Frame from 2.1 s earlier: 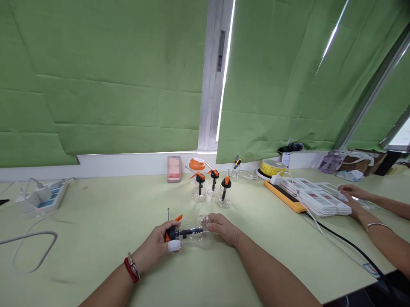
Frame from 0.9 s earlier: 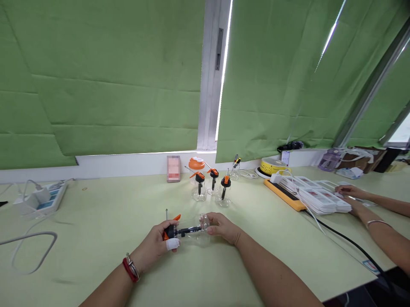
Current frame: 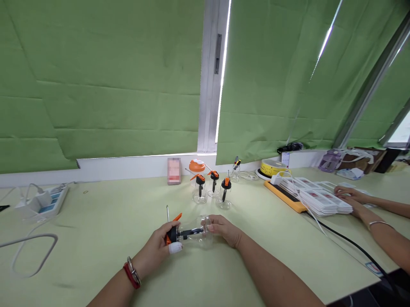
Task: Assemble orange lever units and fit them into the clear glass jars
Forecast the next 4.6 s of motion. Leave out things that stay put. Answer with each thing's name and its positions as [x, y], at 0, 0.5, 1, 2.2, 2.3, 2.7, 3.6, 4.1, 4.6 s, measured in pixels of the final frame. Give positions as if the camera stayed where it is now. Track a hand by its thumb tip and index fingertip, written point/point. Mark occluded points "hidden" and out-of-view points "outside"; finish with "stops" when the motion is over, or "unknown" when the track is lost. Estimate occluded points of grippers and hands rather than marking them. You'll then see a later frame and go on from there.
clear glass jar: [197, 232] [162, 265] [157, 274] [157, 273] [156, 273] [160, 266] [162, 226] [188, 234] [185, 241]
black pump head with metal spout: [173, 234] [154, 234] [156, 236] [156, 235] [156, 235] [155, 233] [141, 226] [165, 234] [161, 235]
orange lever: [177, 218] [168, 226] [170, 235] [170, 234] [170, 234] [168, 229] [147, 212] [170, 213] [168, 214]
black pump tube: [192, 231] [160, 257] [156, 267] [157, 264] [157, 264] [159, 258] [158, 226] [182, 235] [179, 238]
small nozzle cap: [167, 206] [179, 207] [185, 220] [184, 221] [184, 221] [186, 216] [182, 222] stops
left hand: [181, 244]/[182, 224] [165, 220]/[165, 223] [169, 225]/[168, 232] [167, 224]/[168, 229] [168, 224]/[168, 229] [166, 220]/[165, 226] [144, 214]/[142, 217] [168, 217]/[163, 232] [164, 215]/[159, 231]
right hand: [207, 228]/[202, 227] [189, 243]/[185, 245] [181, 210]/[185, 224] [180, 219]/[184, 220] [181, 218]/[184, 220] [186, 219]/[185, 219] [187, 209]/[186, 214] [189, 230]/[191, 220] [193, 228]/[189, 221]

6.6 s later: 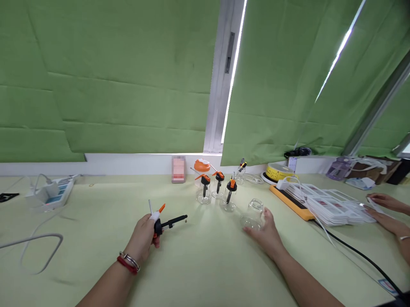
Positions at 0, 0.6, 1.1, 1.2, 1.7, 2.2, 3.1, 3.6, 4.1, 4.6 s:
black pump head with metal spout: [158, 227] [168, 217] [169, 223] stops
orange lever: [161, 209] [174, 208] [170, 243] [171, 243] [178, 244] [177, 242] [176, 239] stops
left hand: [161, 212]/[159, 222] [160, 210]/[161, 204] [177, 222]/[177, 225] [177, 221]/[176, 224] [178, 226]/[177, 233] [176, 224]/[173, 235] [174, 223]/[172, 234] stops

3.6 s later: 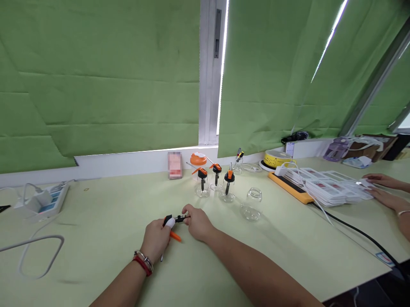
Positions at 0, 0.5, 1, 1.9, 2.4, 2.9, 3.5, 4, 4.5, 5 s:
black pump head with metal spout: [168, 220] [168, 219] [168, 220] [162, 218] [155, 216] stops
orange lever: [175, 236] [175, 235] [174, 235] [166, 234] [160, 231] [157, 229] [154, 225] stops
black pump tube: [181, 218] [181, 218] [181, 218] [182, 217] [198, 212] [199, 212] [207, 211] [202, 219] [201, 218] [200, 215]
left hand: [173, 219]/[173, 230] [173, 218]/[172, 230] [173, 218]/[172, 230] [168, 217]/[167, 227] [160, 215]/[158, 223] [171, 221]/[170, 208] [195, 226]/[200, 226] [192, 221]/[199, 223] [184, 215]/[192, 204] [173, 227]/[183, 206]
right hand: [187, 221]/[182, 215] [187, 220]/[181, 216] [188, 220]/[182, 215] [187, 220]/[183, 218] [201, 213]/[200, 213] [202, 208]/[201, 212] [208, 210]/[209, 212] [203, 227]/[202, 219] [200, 225]/[198, 216] [198, 221]/[198, 214]

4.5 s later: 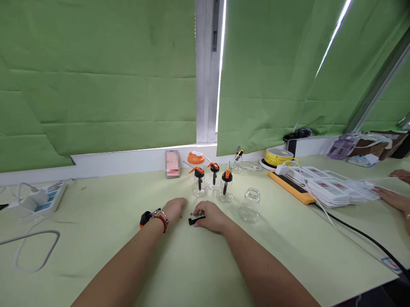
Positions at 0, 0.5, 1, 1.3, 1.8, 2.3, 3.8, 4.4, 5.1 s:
black pump head with metal spout: [146, 217] [146, 217] [146, 217] [147, 216] [163, 224] [171, 240] [181, 197] [181, 199] [112, 213]
orange lever: [142, 227] [142, 227] [142, 227] [150, 232] [147, 235] [147, 267] [128, 226] [136, 222] [122, 225]
black pump tube: [195, 219] [195, 217] [195, 216] [192, 217] [189, 219] [185, 221] stops
left hand: [179, 215]/[189, 204] [168, 228]/[179, 206] [168, 223]/[177, 207] [152, 212]/[146, 209] [160, 231]/[163, 214] [166, 251]/[175, 246] [147, 219]/[151, 221] [142, 210]/[144, 216] [119, 214]/[117, 209]
right hand: [195, 226]/[194, 216] [194, 222]/[194, 215] [193, 222]/[194, 213] [193, 215]/[196, 210] [180, 224]/[179, 221] [174, 241]/[181, 235] [184, 205]/[185, 215] [185, 206]/[188, 215] [226, 183]/[227, 180]

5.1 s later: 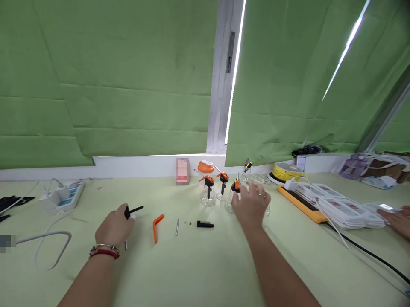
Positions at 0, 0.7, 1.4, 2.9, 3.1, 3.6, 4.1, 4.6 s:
clear glass jar: [232, 203] [231, 201] [238, 197] [153, 276] [152, 276] [154, 273] [153, 272] [152, 262]
black pump unit with orange lever: [236, 186] [236, 185] [239, 186] [162, 233] [162, 233] [162, 231] [161, 231] [154, 223]
left hand: [134, 215]/[131, 209] [135, 218]/[131, 210] [145, 206]/[141, 198] [174, 229]/[174, 229] [173, 228]/[172, 229] [173, 227]/[171, 229] [172, 228]/[171, 228] [163, 218]/[163, 218]
right hand: [237, 193]/[237, 190] [234, 194]/[233, 183] [234, 191]/[240, 182] [191, 219]/[195, 229] [191, 222]/[194, 229] [190, 220]/[194, 226] [188, 221]/[192, 227] [194, 232]/[193, 237]

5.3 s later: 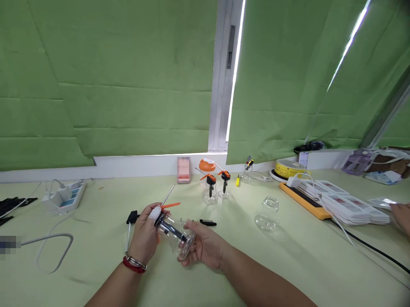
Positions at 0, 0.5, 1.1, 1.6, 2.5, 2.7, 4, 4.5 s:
clear glass jar: [179, 237] [183, 219] [185, 222] [184, 226] [243, 209] stops
black pump unit with orange lever: [158, 217] [160, 220] [162, 222] [160, 222] [168, 228] [176, 235] [178, 231] [178, 230]
left hand: [162, 207]/[163, 207] [163, 207]/[165, 218] [167, 210]/[167, 219] [165, 211]/[163, 221] [173, 213]/[171, 225] [179, 216]/[179, 230] [186, 232]/[177, 233] [185, 230]/[177, 232]
right hand: [188, 220]/[181, 232] [191, 233]/[194, 199] [190, 239]/[189, 207] [203, 235]/[188, 225] [228, 225]/[232, 204] [203, 240]/[193, 230] [194, 234]/[189, 226] [195, 234]/[191, 228]

